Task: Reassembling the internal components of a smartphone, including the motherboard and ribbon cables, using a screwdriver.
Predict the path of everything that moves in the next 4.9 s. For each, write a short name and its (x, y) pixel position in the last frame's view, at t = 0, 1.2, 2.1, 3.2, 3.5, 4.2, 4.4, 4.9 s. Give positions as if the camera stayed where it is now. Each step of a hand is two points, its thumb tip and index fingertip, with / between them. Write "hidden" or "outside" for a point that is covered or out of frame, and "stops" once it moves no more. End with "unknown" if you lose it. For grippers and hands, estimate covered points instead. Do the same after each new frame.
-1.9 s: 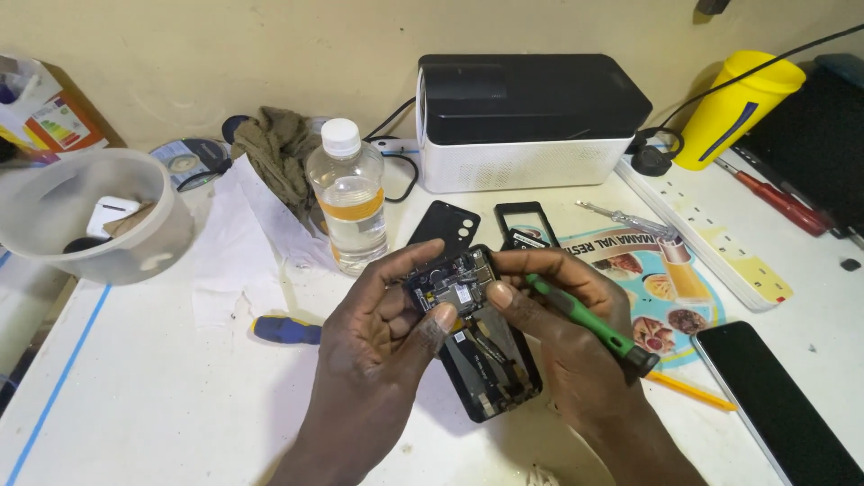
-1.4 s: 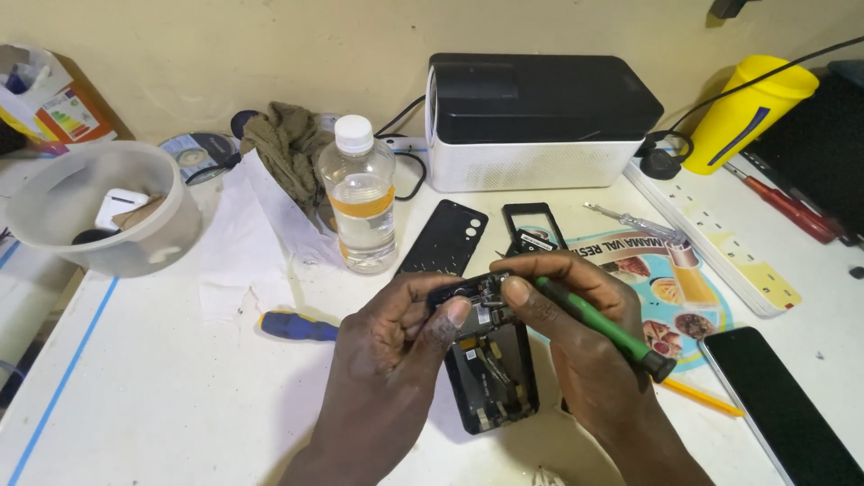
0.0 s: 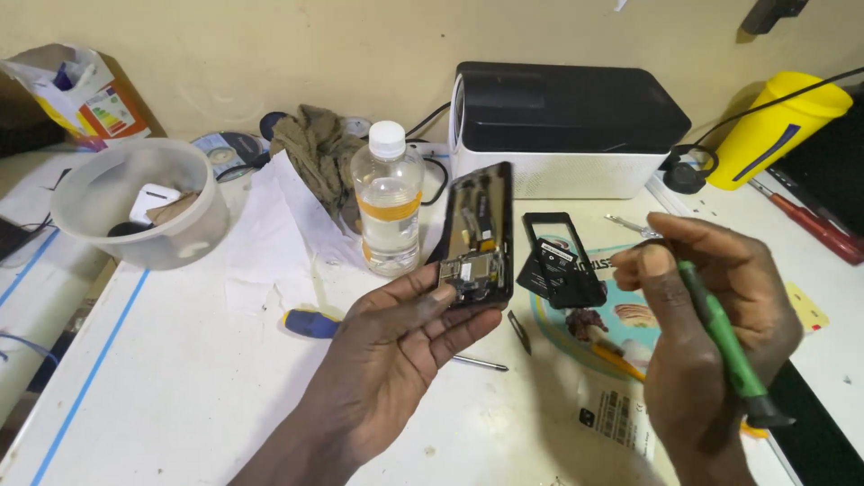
opened smartphone with exposed motherboard: (479, 238) (413, 245) (412, 243) (417, 245) (415, 245) (407, 241) (409, 242) (370, 225)
green and black precision screwdriver: (718, 332) (617, 355) (634, 338) (626, 339) (625, 339) (622, 356) (626, 355) (552, 289)
left hand: (450, 292)/(463, 272) (503, 330)/(460, 262) (496, 326)/(433, 244) (499, 328)/(443, 249) (495, 328)/(441, 247) (495, 326)/(432, 243) (495, 324)/(431, 244) (461, 301)/(386, 214)
right hand: (650, 251)/(664, 218) (549, 310)/(561, 300) (572, 347)/(554, 315) (556, 346)/(555, 330) (550, 349)/(549, 329) (526, 342)/(544, 338) (532, 344)/(556, 339) (535, 322)/(555, 301)

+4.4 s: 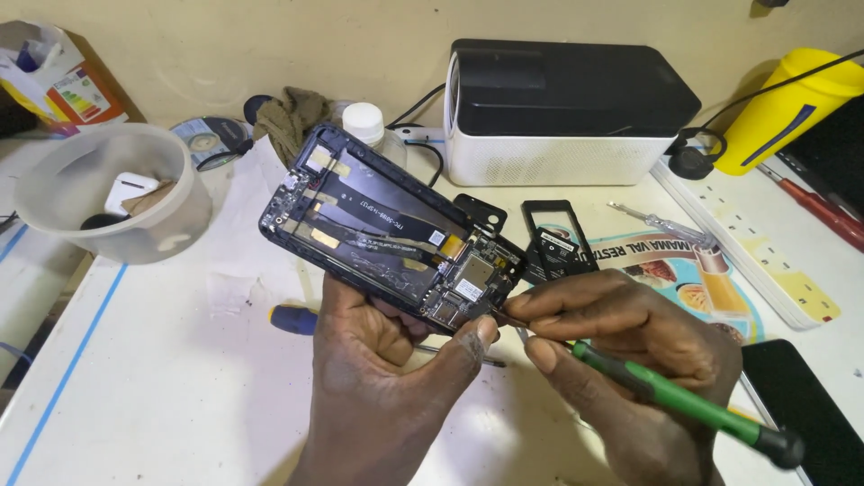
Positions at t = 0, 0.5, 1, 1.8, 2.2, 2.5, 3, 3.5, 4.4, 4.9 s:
opened smartphone with exposed motherboard: (391, 234) (346, 215) (360, 219) (363, 218) (382, 226) (389, 234) (389, 236) (388, 237) (384, 236) (380, 236)
green and black precision screwdriver: (651, 387) (551, 283) (524, 282) stops
thin metal scalpel blade: (514, 335) (514, 335) (490, 354) (551, 323) (607, 295) (548, 286) (527, 289) (527, 289) (524, 286) (522, 295)
left hand: (488, 324)/(417, 236) (450, 301)/(366, 203) (455, 317)/(390, 215) (456, 315)/(390, 210) (476, 317)/(405, 223) (483, 322)/(412, 227) (487, 323)/(424, 236) (485, 324)/(421, 247) stops
right hand: (529, 346)/(556, 341) (532, 316)/(554, 294) (535, 356)/(511, 356) (523, 369)/(512, 361) (596, 308)/(601, 293) (548, 305)/(553, 288) (536, 309)/(545, 298) (528, 309)/(548, 298) (529, 308)/(549, 298) (516, 311)/(544, 309)

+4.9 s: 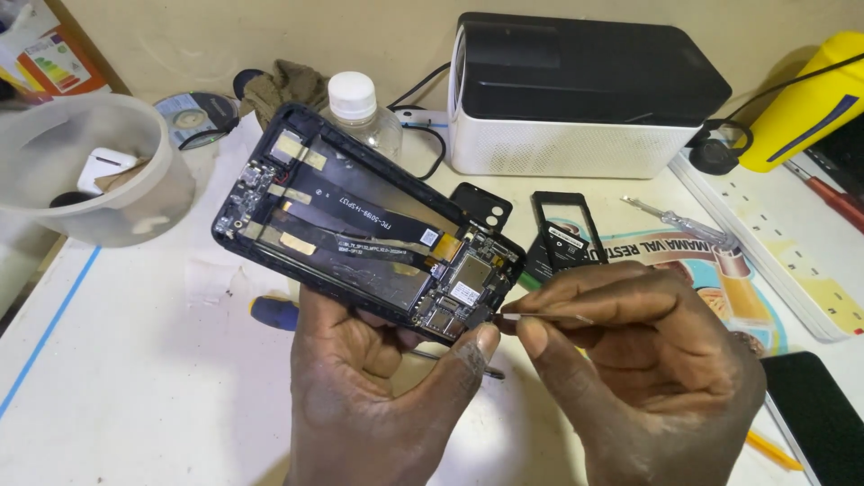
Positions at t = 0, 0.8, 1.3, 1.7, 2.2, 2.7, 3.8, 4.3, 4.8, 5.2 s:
opened smartphone with exposed motherboard: (367, 225) (353, 223) (355, 222) (363, 223) (369, 226) (369, 229) (372, 236) (377, 236) (401, 238) (403, 244)
thin metal scalpel blade: (544, 317) (519, 345) (546, 315) (540, 325) (548, 326) (552, 326) (544, 345) (549, 344) (563, 334) (560, 333)
left hand: (486, 332)/(411, 239) (480, 327)/(399, 249) (475, 323)/(392, 231) (481, 331)/(404, 244) (488, 334)/(410, 244) (490, 341)/(410, 245) (473, 342)/(404, 235) (478, 348)/(408, 234) (497, 358)/(420, 231) (503, 360)/(427, 233)
right hand: (525, 318)/(557, 318) (499, 346)/(529, 346) (535, 326)/(558, 325) (533, 337)/(560, 334) (527, 328)/(562, 333) (527, 328)/(568, 336) (508, 344)/(548, 343) (512, 342)/(546, 337) (544, 341)/(572, 331) (548, 343)/(574, 336)

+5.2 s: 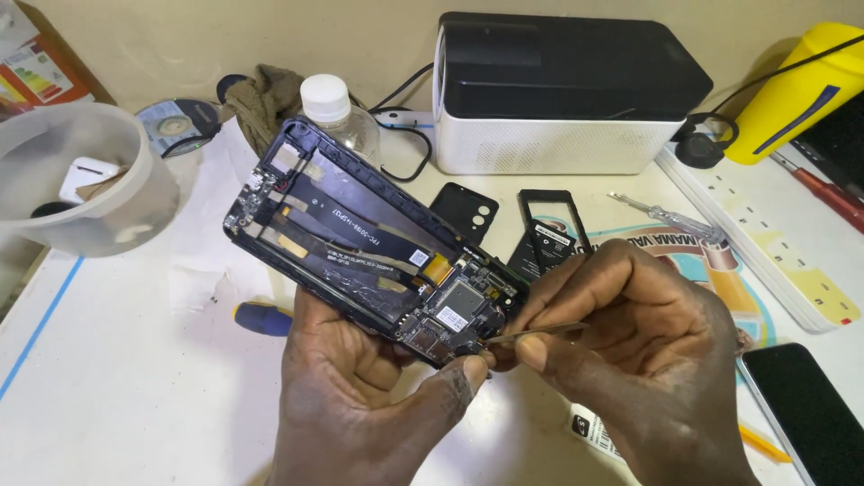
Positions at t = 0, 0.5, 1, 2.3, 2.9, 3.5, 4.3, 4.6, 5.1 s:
opened smartphone with exposed motherboard: (375, 246) (377, 246) (376, 245) (380, 241) (358, 236) stops
thin metal scalpel blade: (535, 332) (536, 335) (537, 337) (551, 335) (536, 378) (538, 354) (528, 348) stops
left hand: (478, 361)/(402, 235) (486, 360)/(399, 233) (479, 365)/(398, 238) (480, 349)/(401, 211) (443, 320)/(385, 208) (453, 339)/(386, 220) (471, 352)/(385, 219) (473, 354)/(395, 230) (474, 357)/(383, 221)
right hand: (522, 343)/(549, 334) (527, 345)/(552, 333) (528, 343)/(556, 335) (535, 346)/(573, 329) (559, 391)/(549, 365) (535, 364)/(520, 347) (533, 350)/(579, 339) (536, 344)/(584, 331) (536, 357)/(580, 336)

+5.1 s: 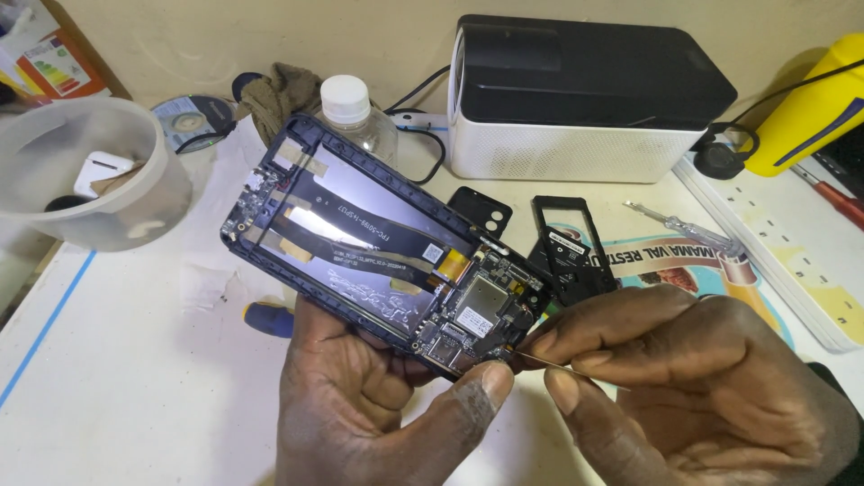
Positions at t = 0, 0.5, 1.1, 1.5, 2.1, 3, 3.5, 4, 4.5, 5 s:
opened smartphone with exposed motherboard: (382, 247) (379, 250) (385, 252) (388, 252) (395, 250) (398, 254) (373, 239) (368, 244) (358, 244) (359, 245)
thin metal scalpel blade: (556, 367) (552, 369) (551, 376) (553, 379) (655, 319) (599, 347) (571, 340) (582, 330) (585, 330) (578, 329)
left hand: (496, 377)/(403, 230) (496, 383)/(408, 249) (492, 373)/(425, 243) (488, 378)/(406, 222) (484, 379)/(426, 250) (489, 372)/(434, 246) (482, 366)/(415, 260) (481, 364)/(411, 257) (482, 368)/(399, 273) (460, 343)/(402, 247)
right hand: (560, 378)/(609, 359) (559, 374)/(602, 369) (564, 396)/(570, 368) (559, 383)/(605, 363) (608, 338)/(660, 323) (532, 348)/(534, 325) (509, 339)/(524, 325) (509, 317)/(527, 297) (505, 321)/(529, 301) (503, 319)/(523, 304)

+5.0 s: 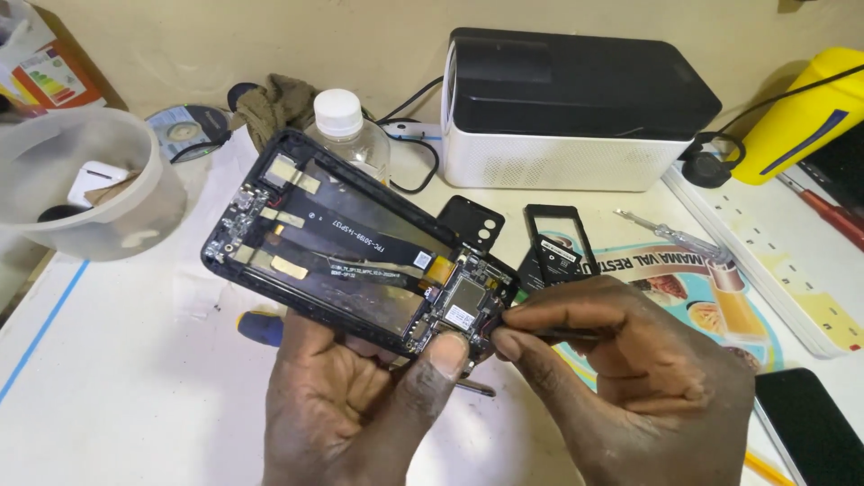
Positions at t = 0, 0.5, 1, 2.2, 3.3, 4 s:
opened smartphone with exposed motherboard: (359, 252) (364, 252) (375, 247) (434, 272) (460, 239) (462, 244)
left hand: (455, 348)/(400, 255) (447, 344)/(404, 268) (451, 337)/(387, 231) (470, 365)/(424, 259) (467, 358)/(461, 288) (456, 363)/(468, 285)
right hand: (498, 324)/(517, 310) (504, 332)/(489, 324) (523, 340)/(536, 280) (558, 335)/(542, 296) (566, 304)/(555, 273) (572, 303)/(562, 272)

